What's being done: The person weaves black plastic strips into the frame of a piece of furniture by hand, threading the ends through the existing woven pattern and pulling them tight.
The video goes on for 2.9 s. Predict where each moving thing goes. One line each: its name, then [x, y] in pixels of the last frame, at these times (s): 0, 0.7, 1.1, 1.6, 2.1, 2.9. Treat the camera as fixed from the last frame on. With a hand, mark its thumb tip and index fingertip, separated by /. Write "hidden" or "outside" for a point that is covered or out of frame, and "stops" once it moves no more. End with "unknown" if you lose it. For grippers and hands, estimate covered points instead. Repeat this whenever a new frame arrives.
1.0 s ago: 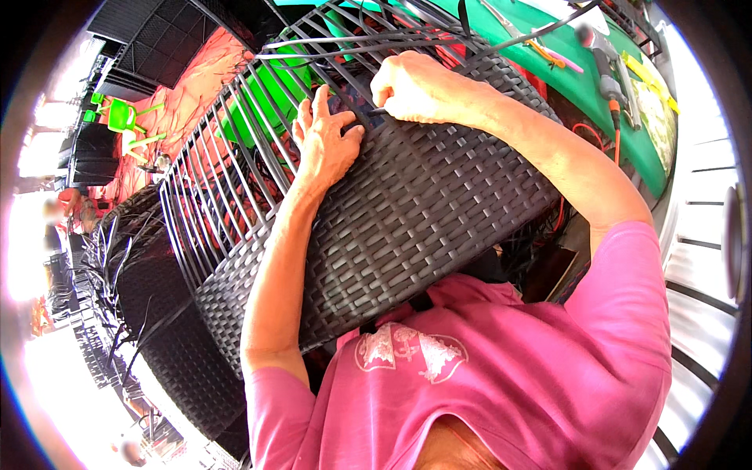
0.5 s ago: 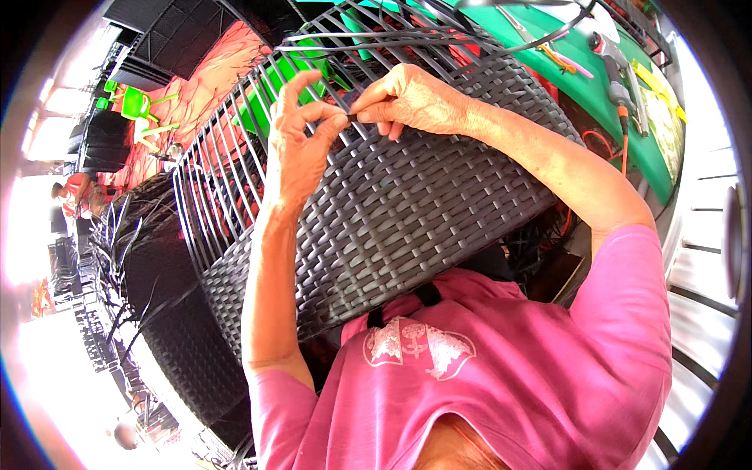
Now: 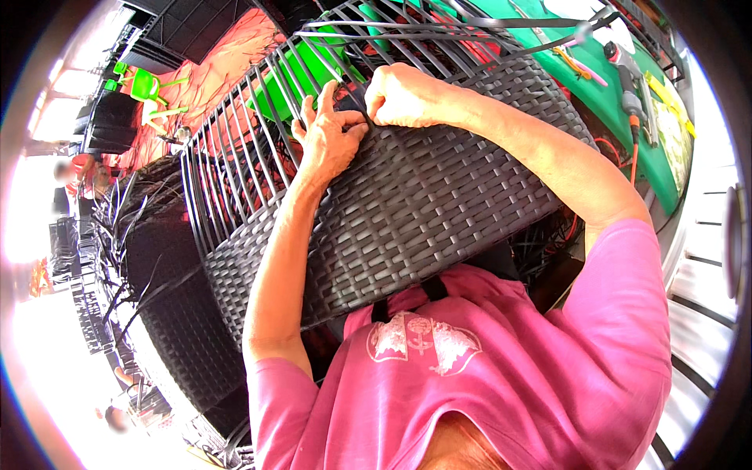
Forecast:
black plastic weaving strip: [365, 116] [335, 134] [309, 138] [312, 154] [265, 163] [244, 183]
left hand: [362, 130]/[361, 121] [327, 151]/[331, 139] [302, 139]/[302, 140] [305, 167]/[304, 155] [257, 168]/[257, 164] [235, 185]/[235, 186]
right hand: [382, 114]/[381, 114] [352, 132]/[352, 135] [315, 136]/[310, 132] [329, 149]/[332, 149] [274, 166]/[277, 167] [251, 187]/[254, 185]

